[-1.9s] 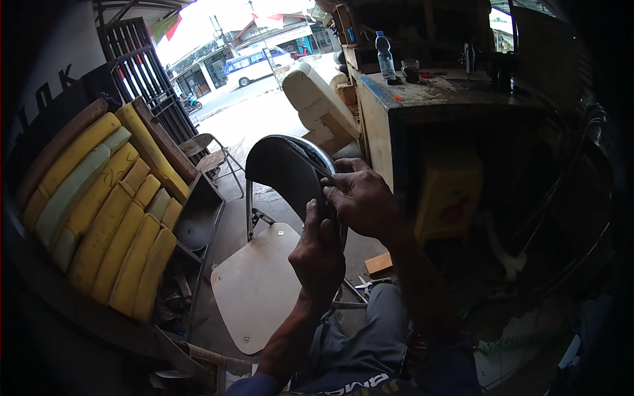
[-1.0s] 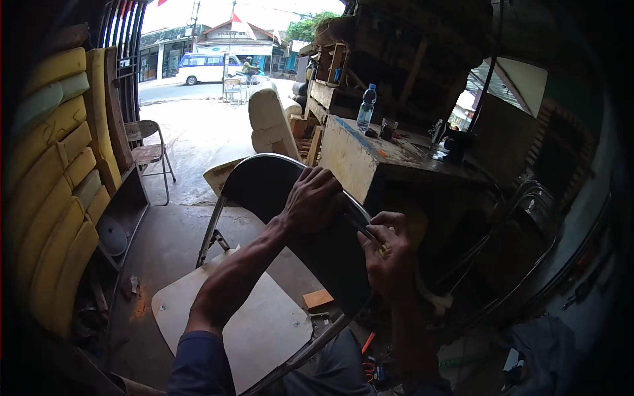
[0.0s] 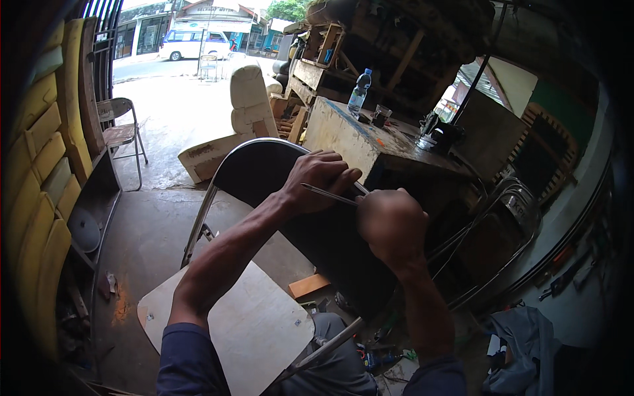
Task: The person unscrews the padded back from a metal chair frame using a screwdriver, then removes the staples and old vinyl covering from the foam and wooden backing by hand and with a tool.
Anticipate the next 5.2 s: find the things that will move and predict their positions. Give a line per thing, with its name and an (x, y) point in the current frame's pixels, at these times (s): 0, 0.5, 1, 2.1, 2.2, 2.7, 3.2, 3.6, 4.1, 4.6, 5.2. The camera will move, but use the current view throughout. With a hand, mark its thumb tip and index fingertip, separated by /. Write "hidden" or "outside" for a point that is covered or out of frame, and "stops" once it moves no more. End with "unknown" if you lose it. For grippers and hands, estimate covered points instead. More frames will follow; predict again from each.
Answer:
metal folding chair with white seat: (243, 287) (242, 287) (247, 289) (244, 290) (244, 287) (245, 284) (252, 285) (258, 292) (256, 298) (238, 292) (230, 308)
black vinyl padded backrest: (307, 226) (312, 227) (321, 233) (309, 225) (306, 227) (309, 219) (305, 215) (318, 215) (322, 213) (319, 201) (321, 225)
yellow-handled screwdriver: (352, 202) (353, 205) (369, 232) (368, 227) (366, 237) (361, 203) (356, 203) (363, 200) (372, 197) (380, 193) (381, 247)
left hand: (358, 168)/(340, 179) (363, 174)/(347, 185) (371, 168)/(346, 188) (353, 162)/(332, 175) (354, 161)/(332, 174) (348, 163)/(329, 173) (353, 230)/(347, 189) (392, 298)/(380, 245) (378, 292)/(390, 252) (366, 284)/(378, 238) (342, 329)/(363, 280)
right hand: (359, 199)/(371, 202) (362, 202)/(372, 206) (371, 216)/(382, 223) (372, 217)/(378, 216) (370, 226)/(374, 217) (367, 206)/(375, 216) (369, 209)/(372, 220) (374, 210)/(372, 215) (387, 210)/(381, 217) (376, 197)/(375, 204) (375, 249)/(368, 260)

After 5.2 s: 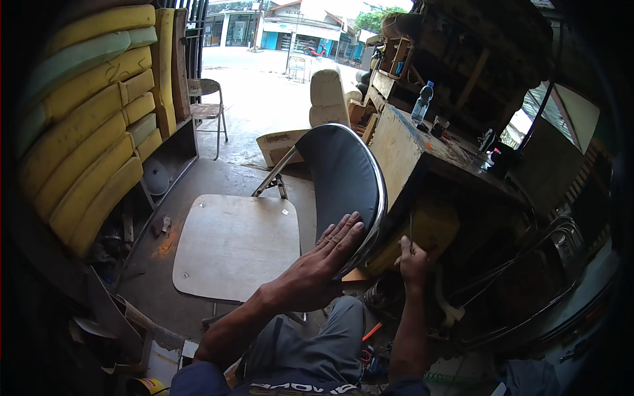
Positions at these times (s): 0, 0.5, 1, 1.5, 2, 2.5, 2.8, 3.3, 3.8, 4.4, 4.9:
metal folding chair with white seat: (258, 238) (269, 231) (233, 236) (234, 240) (243, 230) (239, 231) (240, 230) (240, 230) (233, 234) stops
black vinyl padded backrest: (345, 183) (345, 184) (221, 196) (208, 196) (190, 208) (188, 209) (190, 210) (191, 209) (188, 210) (191, 205) (187, 203)
yellow-handled screwdriver: (411, 241) (380, 266) (354, 285) (293, 241) (281, 225) (282, 224) (282, 223) (292, 210) (295, 196) (288, 195) (287, 203)
left hand: (339, 278)/(361, 223) (340, 270)/(346, 221) (159, 271)/(155, 233) (194, 224)/(164, 147) (225, 196)/(224, 183) (225, 199)/(224, 183) (226, 199)/(224, 185) (222, 198)/(220, 185) (229, 199)/(225, 178) (253, 157)/(224, 186) (240, 157)/(233, 178)
right hand: (404, 240)/(397, 250) (348, 356)/(352, 355) (348, 293)/(355, 284) (303, 250)/(297, 236) (291, 233)/(284, 221) (293, 231)/(285, 220) (294, 228)/(283, 219) (304, 213)/(286, 214) (301, 206)/(304, 183) (289, 198)/(293, 196) (278, 197)/(285, 194)

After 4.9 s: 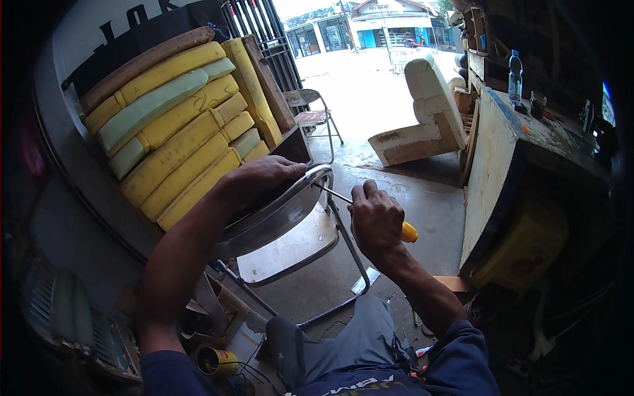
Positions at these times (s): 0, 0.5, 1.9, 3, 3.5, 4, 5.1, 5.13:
metal folding chair with white seat: (289, 240) (291, 241) (288, 241) (286, 243) (285, 244) (288, 238) (304, 271) (304, 271)
black vinyl padded backrest: (260, 210) (261, 211) (265, 217) (263, 219) (264, 217) (256, 207) (343, 196) (360, 218)
yellow-handled screwdriver: (362, 208) (350, 195) (333, 198) (338, 189) (344, 192) (407, 295) hidden hidden
left hand: (305, 167)/(304, 186) (307, 164)/(304, 170) (304, 203)/(302, 197) (313, 202)/(308, 196) (316, 194)/(309, 196) (293, 179)/(297, 184) (514, 269)/(513, 232) (510, 284)/(512, 250)
right hand: (352, 203)/(359, 199) (341, 202)/(343, 200) (330, 205)/(338, 200) (318, 185)/(321, 182) (323, 186)/(327, 180) (398, 295)/(402, 297) (437, 251)/(457, 195) (441, 253)/(458, 202)

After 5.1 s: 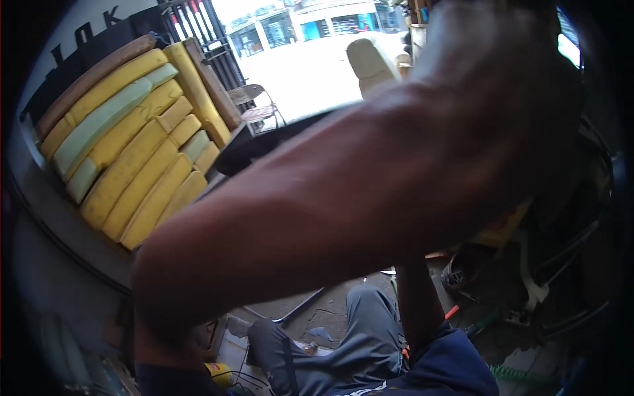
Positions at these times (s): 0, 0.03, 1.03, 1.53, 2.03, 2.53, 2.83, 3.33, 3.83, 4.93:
black vinyl padded backrest: (272, 144) (299, 169) (349, 342) (353, 349) (341, 338) (340, 340) (344, 340) (351, 342) (352, 342) (354, 349)
small metal staple-prying tool: hidden hidden hidden hidden hidden hidden (443, 339) (379, 337) (379, 340) (396, 331)
left hand: (487, 176)/(473, 145) (488, 201)/(479, 169) (343, 339)/(343, 333) (345, 341)/(347, 341) (333, 339)/(338, 337) (332, 338)/(338, 335) (334, 339)/(341, 336) (340, 345)/(346, 342) (342, 346)/(347, 343) (343, 350)/(350, 347)
right hand: (396, 198)/(408, 145) (402, 201)/(411, 152) (407, 315)/(408, 310) (412, 340)/(414, 336) (447, 331)/(450, 328) (428, 339)/(434, 336) (436, 342)/(443, 337) (382, 337)/(381, 335) (381, 340)/(383, 338) (389, 328)/(390, 329)

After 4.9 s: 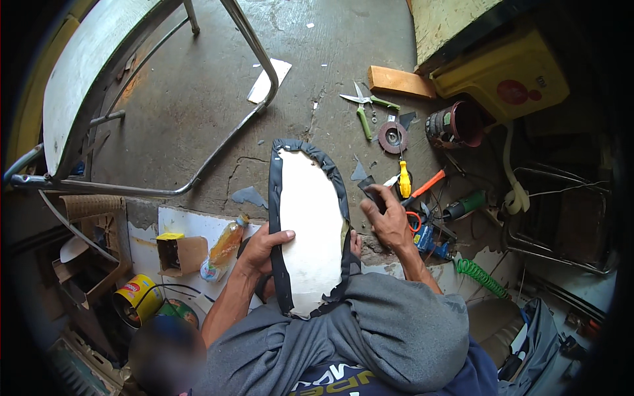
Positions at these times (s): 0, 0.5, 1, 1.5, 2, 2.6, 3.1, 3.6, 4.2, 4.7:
black vinyl padded backrest: (309, 228) (312, 228) (316, 227) (319, 228) (319, 229) (320, 227) (321, 229) (321, 227) (320, 220) (325, 226)
small metal staple-prying tool: (377, 200) (351, 203) (359, 203) (362, 183) (356, 182) (381, 174) (349, 168) (349, 166) (363, 146) (351, 159)
left hand: (294, 233)/(301, 221) (298, 237)/(303, 224) (299, 242)/(305, 225) (300, 241)/(307, 225) (303, 243)/(306, 227) (301, 238)/(306, 225) (305, 243)/(306, 226) (302, 244)/(309, 227) (296, 245)/(302, 226) (297, 255)/(304, 238)
right hand: (368, 195)/(365, 195) (353, 207)/(357, 199) (354, 208)/(361, 215) (368, 185)/(371, 179) (358, 187)/(362, 181) (368, 172)/(367, 174) (350, 167)/(355, 166) (349, 166)/(355, 182) (368, 151)/(365, 145) (357, 165)/(352, 156)

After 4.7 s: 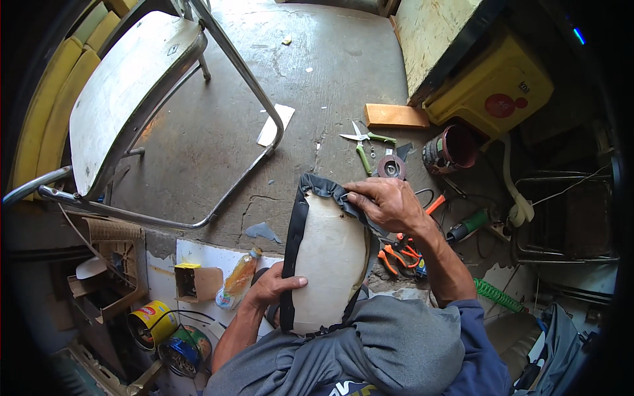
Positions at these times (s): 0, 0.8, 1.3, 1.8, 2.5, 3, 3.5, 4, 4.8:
black vinyl padded backrest: (327, 252) (325, 256) (304, 242) (303, 239) (333, 224) (326, 226) (326, 226) (328, 231) (331, 225)
small metal staple-prying tool: (348, 192) (372, 192) (354, 218) hidden hidden hidden hidden hidden hidden
plastic bottle of amber glue: (239, 278) (239, 278) (239, 278) (239, 278) (241, 278) (239, 283) (229, 290) stops
left hand: (305, 281)/(311, 267) (299, 282)/(308, 265) (292, 260)/(297, 245) (318, 290)/(320, 287) (254, 282)/(237, 278) (252, 284)/(235, 277) (270, 239)/(261, 224) (308, 216)/(302, 204) (326, 200)/(320, 191)
right hand: (352, 197)/(349, 189) (372, 185)/(366, 195) (336, 226)/(339, 219) (312, 199)/(311, 195) (292, 248)/(283, 239) (272, 251)/(258, 247) (371, 177)/(364, 145) (340, 227)/(331, 209) (349, 212)/(346, 197)

